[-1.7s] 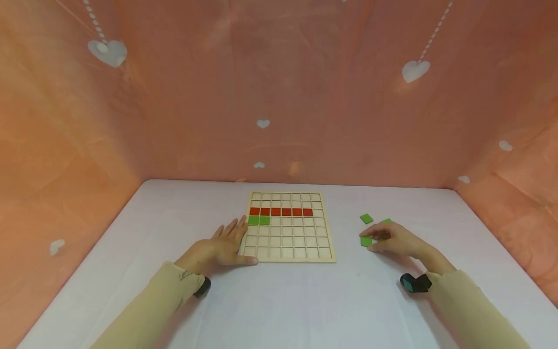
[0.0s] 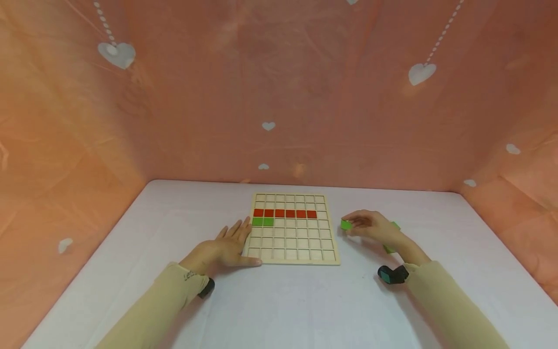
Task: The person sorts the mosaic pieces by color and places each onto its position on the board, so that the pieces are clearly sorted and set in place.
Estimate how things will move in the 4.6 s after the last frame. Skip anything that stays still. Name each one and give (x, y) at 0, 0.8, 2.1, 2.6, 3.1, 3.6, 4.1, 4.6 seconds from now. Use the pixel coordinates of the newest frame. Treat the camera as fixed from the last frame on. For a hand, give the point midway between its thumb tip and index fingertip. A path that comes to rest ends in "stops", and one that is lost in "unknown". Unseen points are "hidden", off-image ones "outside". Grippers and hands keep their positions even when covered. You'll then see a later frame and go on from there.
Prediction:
green square mosaic tile: (346, 225) (332, 220) (309, 216) (299, 217) (290, 217) (282, 220) stops
right hand: (342, 227) (327, 222) (304, 217) (294, 219) (284, 220) (277, 222) stops

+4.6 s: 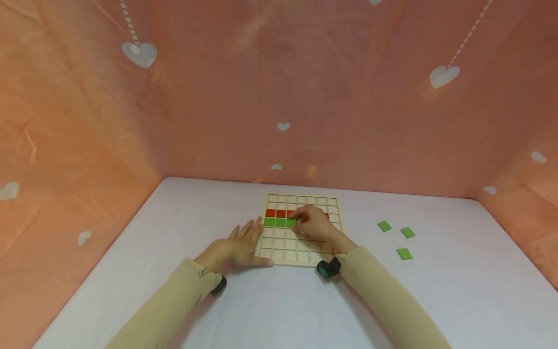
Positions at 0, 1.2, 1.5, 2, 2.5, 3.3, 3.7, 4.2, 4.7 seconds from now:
right hand: (287, 224) (303, 223) (309, 224) (317, 225) (323, 226) (342, 222) (349, 221) (359, 222) (365, 224)

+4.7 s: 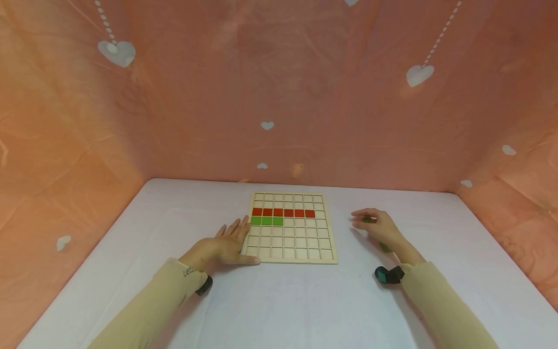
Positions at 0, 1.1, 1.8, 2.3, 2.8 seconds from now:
green square mosaic tile: (368, 220) (362, 224) (358, 224) (352, 226) (345, 220)

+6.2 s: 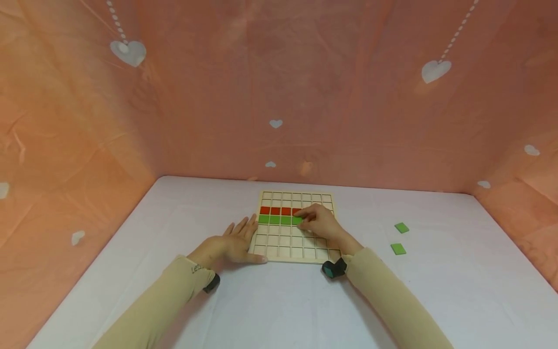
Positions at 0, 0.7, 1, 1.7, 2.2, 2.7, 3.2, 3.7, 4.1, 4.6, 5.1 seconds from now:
right hand: (293, 222) (299, 222) (304, 220) (318, 224) (330, 225) (343, 225) (354, 225) (362, 226) (370, 226) (377, 233) (387, 241)

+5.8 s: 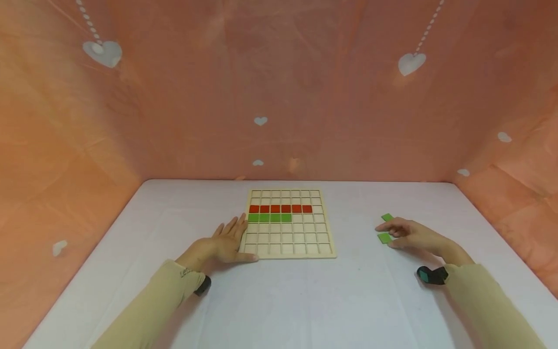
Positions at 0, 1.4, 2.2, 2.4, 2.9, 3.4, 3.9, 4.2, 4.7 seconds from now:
green square mosaic tile: (385, 238) (376, 224) (365, 219) (362, 218) (352, 217) (343, 213) (335, 209) (328, 209) (321, 209)
right hand: (381, 237) (371, 224) (360, 219) (356, 219) (347, 218) (338, 213) (330, 210) (324, 210) (315, 210)

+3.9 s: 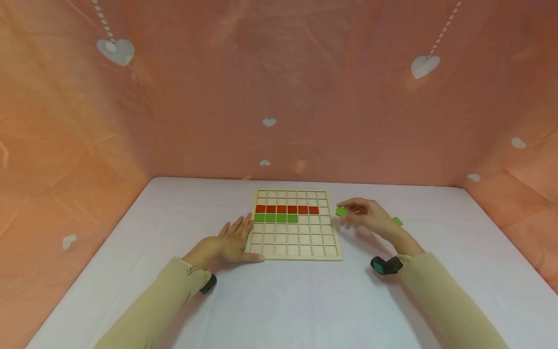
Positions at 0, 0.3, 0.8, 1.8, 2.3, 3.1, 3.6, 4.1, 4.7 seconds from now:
green square mosaic tile: (342, 211) (335, 211) (327, 211) (312, 214) (307, 217) (304, 218) stops
right hand: (337, 212) (331, 212) (322, 211) (306, 215) (301, 218) (300, 220) (303, 219) (313, 219) (324, 219)

